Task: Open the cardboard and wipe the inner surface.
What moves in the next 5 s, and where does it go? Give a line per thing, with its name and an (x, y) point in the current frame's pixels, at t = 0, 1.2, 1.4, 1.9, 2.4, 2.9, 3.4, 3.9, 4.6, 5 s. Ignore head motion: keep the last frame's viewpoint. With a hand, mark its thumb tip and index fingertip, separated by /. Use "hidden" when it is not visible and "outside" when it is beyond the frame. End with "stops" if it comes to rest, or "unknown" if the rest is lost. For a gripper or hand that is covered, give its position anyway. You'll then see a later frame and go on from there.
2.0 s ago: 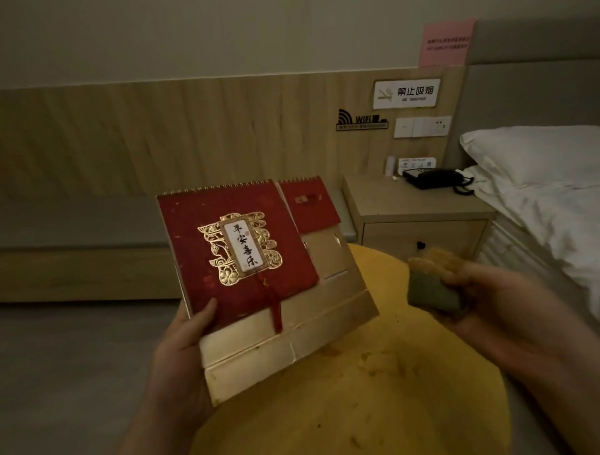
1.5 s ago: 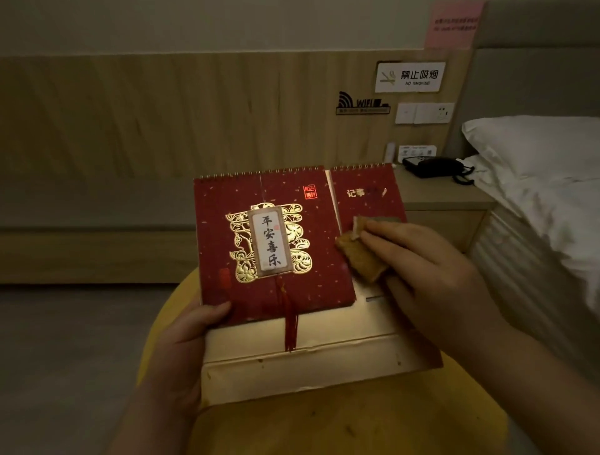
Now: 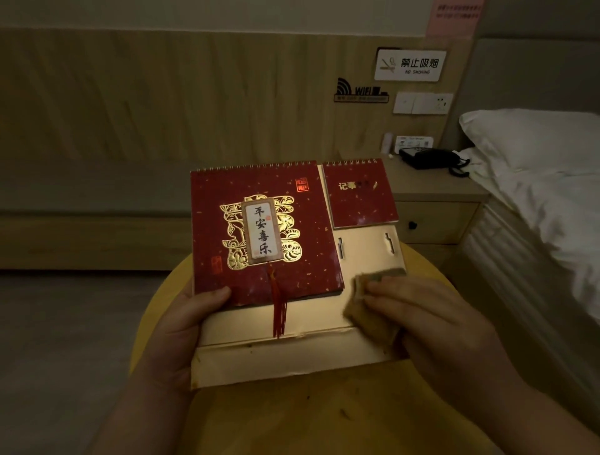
red and gold desk calendar: (298, 272) (312, 269) (309, 266) (293, 258) (303, 254) (296, 254) (300, 253) (301, 255) (311, 263) (313, 263)
brown and green cleaning cloth: (377, 306) (242, 353) (229, 357) (409, 310) (255, 358) (319, 332) (343, 331) (273, 344) (318, 329) (253, 341)
left hand: (230, 294)/(243, 265) (253, 286)/(262, 261) (246, 283)/(256, 259) (231, 284)/(243, 256) (251, 279)/(263, 256) (241, 280)/(257, 253) (246, 277)/(257, 249) (246, 280)/(258, 254) (255, 286)/(272, 261) (250, 285)/(265, 261)
right hand: (393, 308)/(370, 290) (256, 350)/(242, 335) (241, 354)/(228, 339) (425, 323)/(407, 289) (269, 372)/(245, 353) (340, 340)/(320, 321) (365, 348)/(345, 318) (294, 350)/(268, 334) (340, 342)/(316, 314) (261, 345)/(248, 327)

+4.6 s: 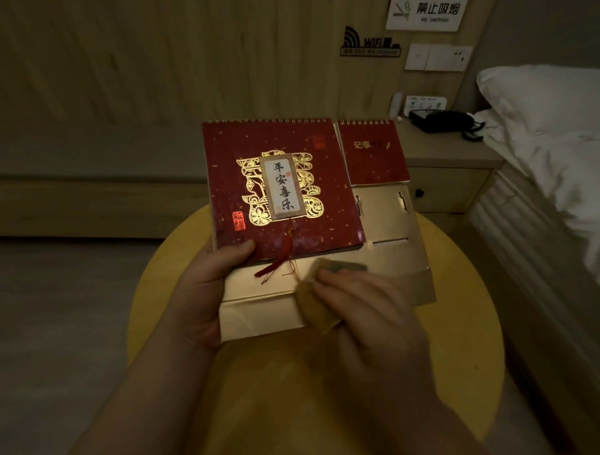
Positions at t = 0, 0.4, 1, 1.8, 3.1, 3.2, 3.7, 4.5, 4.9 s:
red and gold desk calendar: (317, 223) (318, 223) (313, 227) (300, 224) (313, 222) (317, 226) (339, 231) (424, 172) (414, 186)
brown and green cleaning cloth: (324, 294) (254, 305) (396, 247) (395, 281) (457, 262) (451, 267) (457, 272) (493, 242) (467, 246)
left hand: (255, 248)/(274, 221) (250, 246)/(266, 220) (245, 251)/(262, 221) (236, 247)/(250, 222) (242, 250)/(258, 223) (250, 251)/(266, 224) (263, 254)/(267, 221) (345, 204)/(327, 152) (341, 202)/(338, 178)
right hand: (348, 307)/(322, 278) (263, 309)/(248, 290) (423, 256)/(398, 231) (420, 298)/(396, 268) (445, 224)/(435, 245) (428, 219)/(422, 234) (419, 221)/(427, 240) (483, 210)/(487, 217) (460, 218)/(460, 214)

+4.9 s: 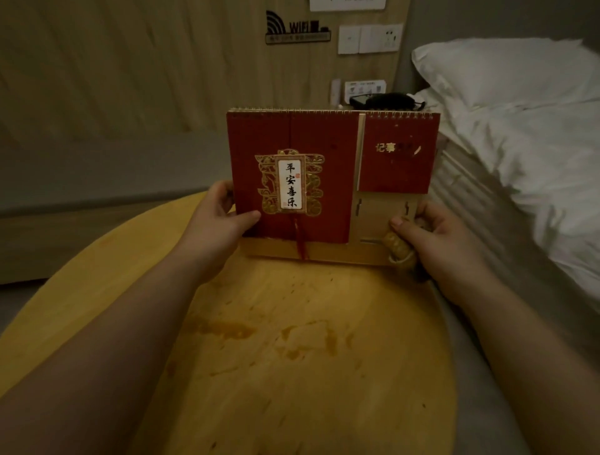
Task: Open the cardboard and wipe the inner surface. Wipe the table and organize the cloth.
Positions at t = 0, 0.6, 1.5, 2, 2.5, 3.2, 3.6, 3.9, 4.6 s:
red and gold desk calendar: (333, 186) (321, 193) stops
brown and green cleaning cloth: (403, 250) (397, 253) (355, 305) (366, 308) (369, 326) (314, 283) (313, 450) (251, 312) outside
left hand: (254, 214)/(248, 186) (250, 224)/(244, 192) (358, 330)/(336, 298) (364, 330)/(334, 292) (346, 322)/(323, 279) outside/(106, 408) outside/(103, 415) outside/(105, 411) outside/(121, 422)
right hand: (393, 217)/(391, 212) (388, 216)/(387, 224) (355, 307)/(354, 275) (370, 307)/(365, 272) (390, 309)/(383, 255) (296, 305)/(288, 269) outside/(279, 438) (226, 339)/(226, 295) outside

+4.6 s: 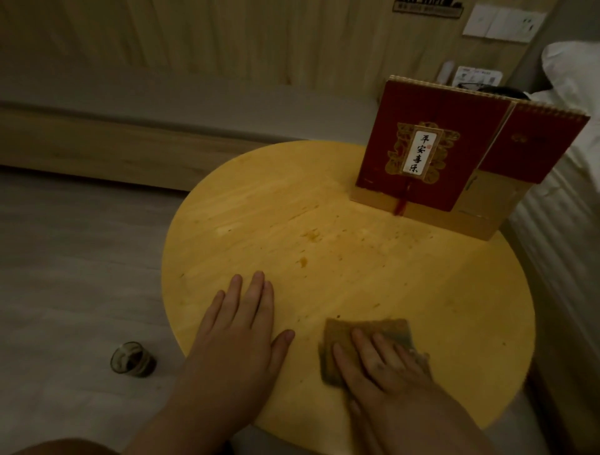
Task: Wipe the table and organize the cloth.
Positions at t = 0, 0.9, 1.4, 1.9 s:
brown and green cleaning cloth: (368, 353) (345, 336) (346, 343) (306, 313)
left hand: (292, 331)/(269, 283) (287, 322)/(269, 272) (276, 296)/(285, 281) (276, 277)/(277, 269)
right hand: (351, 371)/(341, 371) (330, 373)/(302, 311) (316, 320)/(308, 304) (299, 287)/(295, 278)

